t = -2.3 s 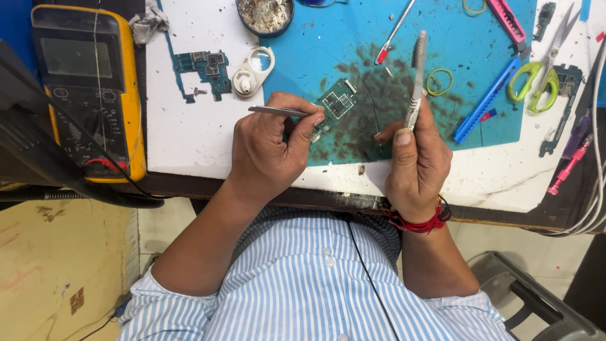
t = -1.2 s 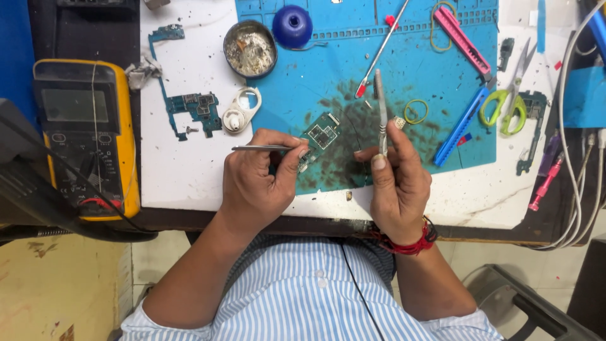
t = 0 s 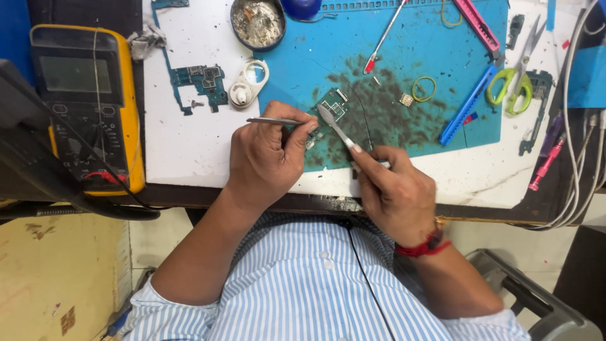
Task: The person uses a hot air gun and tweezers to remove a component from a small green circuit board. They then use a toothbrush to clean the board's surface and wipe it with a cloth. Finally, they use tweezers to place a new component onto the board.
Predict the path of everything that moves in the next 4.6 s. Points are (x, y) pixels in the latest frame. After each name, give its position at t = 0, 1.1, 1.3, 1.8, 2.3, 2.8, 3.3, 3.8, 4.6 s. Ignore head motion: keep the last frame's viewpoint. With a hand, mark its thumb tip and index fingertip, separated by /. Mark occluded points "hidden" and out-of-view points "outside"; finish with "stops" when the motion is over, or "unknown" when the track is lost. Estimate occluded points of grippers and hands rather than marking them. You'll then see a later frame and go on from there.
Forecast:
grey and white toothbrush: (354, 150) (372, 128) (381, 135) (360, 125) (345, 130) (329, 121) (330, 113) (336, 125) (331, 111)
right hand: (361, 174)/(356, 150) (375, 150)/(378, 130) (387, 153)/(391, 136) (360, 136)/(353, 121) (349, 140)/(337, 127) (345, 138)/(328, 123) (342, 135)/(324, 116) (346, 135)/(324, 112) (347, 139)/(328, 116)

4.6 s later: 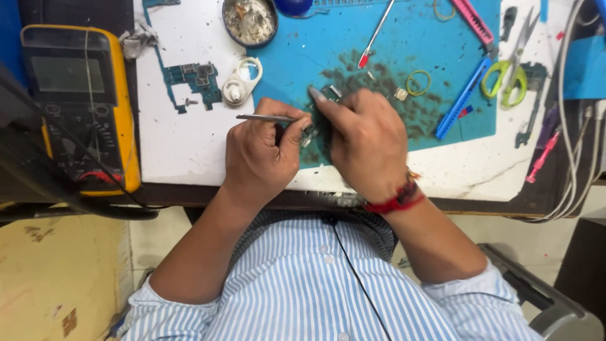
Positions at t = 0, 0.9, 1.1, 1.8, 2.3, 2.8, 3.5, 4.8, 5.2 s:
grey and white toothbrush: (324, 102) (317, 105) (329, 121) (327, 117) (319, 109) (331, 120) (334, 116) (316, 107) (310, 107)

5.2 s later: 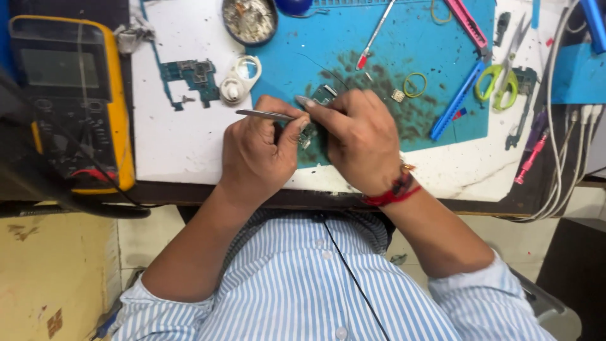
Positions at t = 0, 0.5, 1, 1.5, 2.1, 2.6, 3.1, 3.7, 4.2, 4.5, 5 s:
grey and white toothbrush: (312, 106) (330, 120) (317, 110) (347, 135) (361, 131) (343, 124) (327, 103) (326, 116) (315, 105) (319, 106) (320, 110)
metal tweezers: (271, 116) (275, 117) (273, 117) (272, 118) (247, 119) (272, 149) (293, 152) (270, 108) (262, 111) stops
small green circuit board: (314, 115) (315, 113) (316, 115) (318, 117) (315, 117) (325, 123) (319, 117) (317, 118) stops
left hand: (305, 119)/(292, 117) (303, 116)/(290, 114) (304, 118)/(292, 116) (306, 117)/(292, 115) (284, 114)/(274, 111) (296, 153)/(293, 149) (310, 158)/(315, 156) (299, 111)/(297, 108) (297, 109)/(292, 110) stops
right hand: (338, 131)/(315, 111) (336, 128)/(312, 105) (339, 133)/(315, 112) (363, 160)/(346, 132) (364, 137)/(365, 124) (346, 128)/(346, 117) (332, 115)/(333, 103) (336, 130)/(324, 116) (329, 124)/(321, 115) (325, 119)/(316, 109) (331, 119)/(321, 110)

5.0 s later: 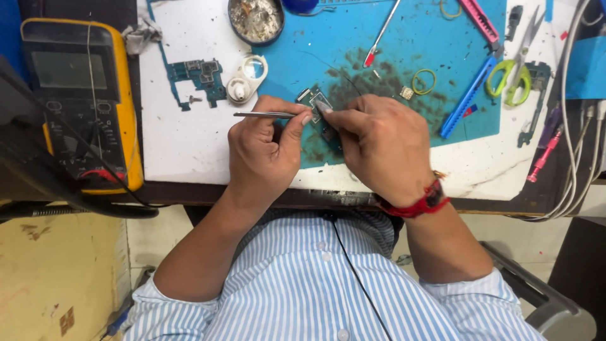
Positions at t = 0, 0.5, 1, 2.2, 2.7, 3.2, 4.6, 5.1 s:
grey and white toothbrush: (329, 113) (332, 114) (342, 86) (387, 130) (364, 121) (351, 138) (341, 147) (336, 139)
metal tweezers: (273, 116) (277, 116) (266, 109) (236, 111) (251, 112) (258, 112) (263, 121) (262, 123)
left hand: (305, 112)/(299, 111) (311, 114)/(303, 114) (301, 111)/(296, 107) (273, 108)/(264, 100) (285, 107)/(279, 101) (290, 108)/(284, 105) (294, 113)/(285, 111) (294, 115)/(286, 114)
right hand: (339, 123)/(329, 113) (341, 123)/(328, 113) (356, 97)/(348, 83) (377, 123)/(372, 104) (366, 133)/(370, 98) (351, 155)/(347, 130) (339, 168)/(333, 133) (337, 169)/(331, 131)

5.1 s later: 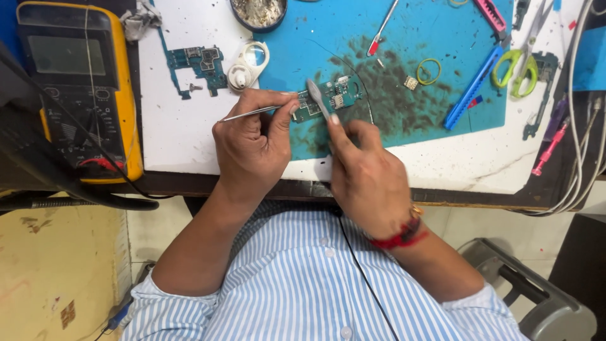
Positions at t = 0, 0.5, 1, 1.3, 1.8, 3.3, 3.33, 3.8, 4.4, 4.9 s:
grey and white toothbrush: (336, 128) (333, 126) (340, 142) (340, 141) (336, 134) (411, 75) stops
metal tweezers: (260, 111) (264, 116) (264, 123) (268, 125) (264, 122) (393, 173) (392, 173) (412, 134) (367, 108) (373, 110)
left hand: (293, 103)/(285, 102) (295, 105)/(285, 104) (296, 105)/(286, 102) (298, 106)/(287, 101) (296, 108)/(285, 106) (341, 193)/(337, 182) (340, 192)/(336, 181) (319, 166)/(288, 157) (311, 124)/(298, 86) (309, 123)/(295, 88)
right hand: (337, 159)/(331, 119) (334, 158)/(330, 118) (337, 159)/(331, 122) (336, 157)/(330, 119) (333, 157)/(327, 119) (360, 185)/(363, 161) (360, 184)/(363, 162) (376, 139)/(384, 115) (338, 106)/(350, 92) (337, 104)/(347, 91)

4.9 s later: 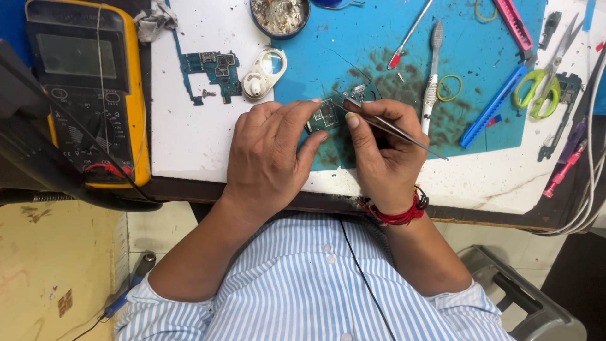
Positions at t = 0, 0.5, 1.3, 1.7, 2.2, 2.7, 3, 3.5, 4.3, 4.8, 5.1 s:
metal tweezers: (390, 129) (387, 127) (393, 118) (393, 117) (395, 117) (396, 117) (395, 118) (394, 120) (401, 143) (401, 132) (396, 130)
left hand: (324, 137)/(313, 102) (324, 136)/(314, 104) (319, 135)/(314, 103) (319, 135)/(314, 103) (318, 135)/(315, 103) (318, 135)/(314, 101) (318, 134)/(312, 99) (318, 135)/(313, 97) (327, 152)/(319, 143) (339, 158)/(310, 137) (329, 143)/(313, 116)
right hand: (354, 119)/(365, 107) (352, 121)/(363, 107) (357, 116)/(373, 103) (358, 114)/(372, 102) (359, 113)/(374, 103) (359, 113)/(374, 103) (358, 113)/(373, 101) (356, 112)/(370, 100) (366, 145)/(381, 133) (357, 107)/(370, 90) (356, 111)/(367, 96)

